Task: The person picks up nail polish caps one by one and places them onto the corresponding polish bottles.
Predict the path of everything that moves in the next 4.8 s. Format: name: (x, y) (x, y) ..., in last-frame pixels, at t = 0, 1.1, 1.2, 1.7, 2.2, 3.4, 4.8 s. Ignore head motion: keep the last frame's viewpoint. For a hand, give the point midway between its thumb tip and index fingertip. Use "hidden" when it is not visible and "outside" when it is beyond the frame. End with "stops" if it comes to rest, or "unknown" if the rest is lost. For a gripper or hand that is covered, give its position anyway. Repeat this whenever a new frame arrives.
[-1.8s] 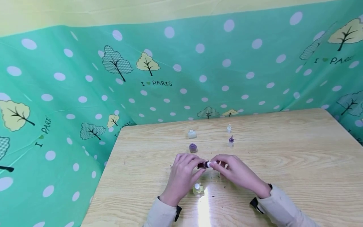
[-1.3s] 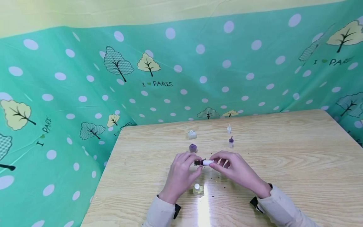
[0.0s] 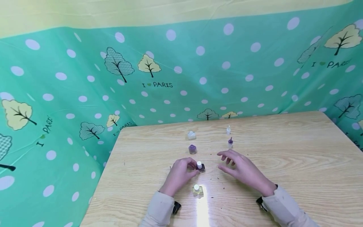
left hand: (196, 171) (187, 156) (187, 155) (187, 151) (189, 150) stops
right hand: (217, 162) (234, 151) (234, 150) (232, 146) (228, 145) (229, 143) (221, 147)

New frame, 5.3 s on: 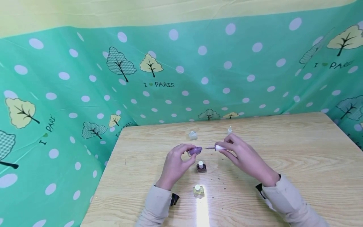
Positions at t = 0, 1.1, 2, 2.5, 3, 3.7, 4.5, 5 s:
purple nail polish bottle: (195, 151) (203, 154) (204, 157) (202, 156) (203, 155) stops
white cap with purple brush: (220, 148) (213, 153) (214, 157) (214, 155) (214, 153) stops
left hand: (194, 153) (202, 156) (203, 159) (202, 157) (202, 156) stops
right hand: (217, 149) (210, 155) (211, 161) (214, 156) (216, 154) stops

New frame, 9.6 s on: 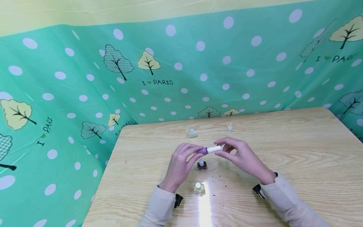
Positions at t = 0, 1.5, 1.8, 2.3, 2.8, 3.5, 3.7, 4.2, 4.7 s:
white cap with purple brush: (214, 149) (214, 149) (213, 147) (210, 143) (204, 142) (199, 144) stops
left hand: (201, 153) (202, 153) (203, 152) (201, 148) (200, 148) (198, 151) (199, 150) (194, 150) (190, 142)
right hand: (214, 151) (214, 150) (213, 149) (213, 144) (216, 143) (222, 142) (224, 141) (228, 138) (231, 134)

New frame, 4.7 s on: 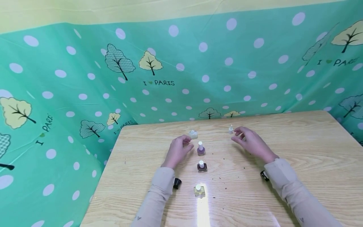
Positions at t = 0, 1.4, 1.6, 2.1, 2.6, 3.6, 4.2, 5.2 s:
white cap with white brush: (231, 130) (230, 130) (230, 130) (233, 130) (232, 131) (222, 132) (214, 133) hidden
left hand: (190, 143) (191, 135) (192, 135) (191, 136) (189, 137) (189, 138) (192, 138) (194, 139)
right hand: (232, 136) (228, 132) (228, 133) (231, 133) (230, 135) (219, 134) (210, 135) unknown

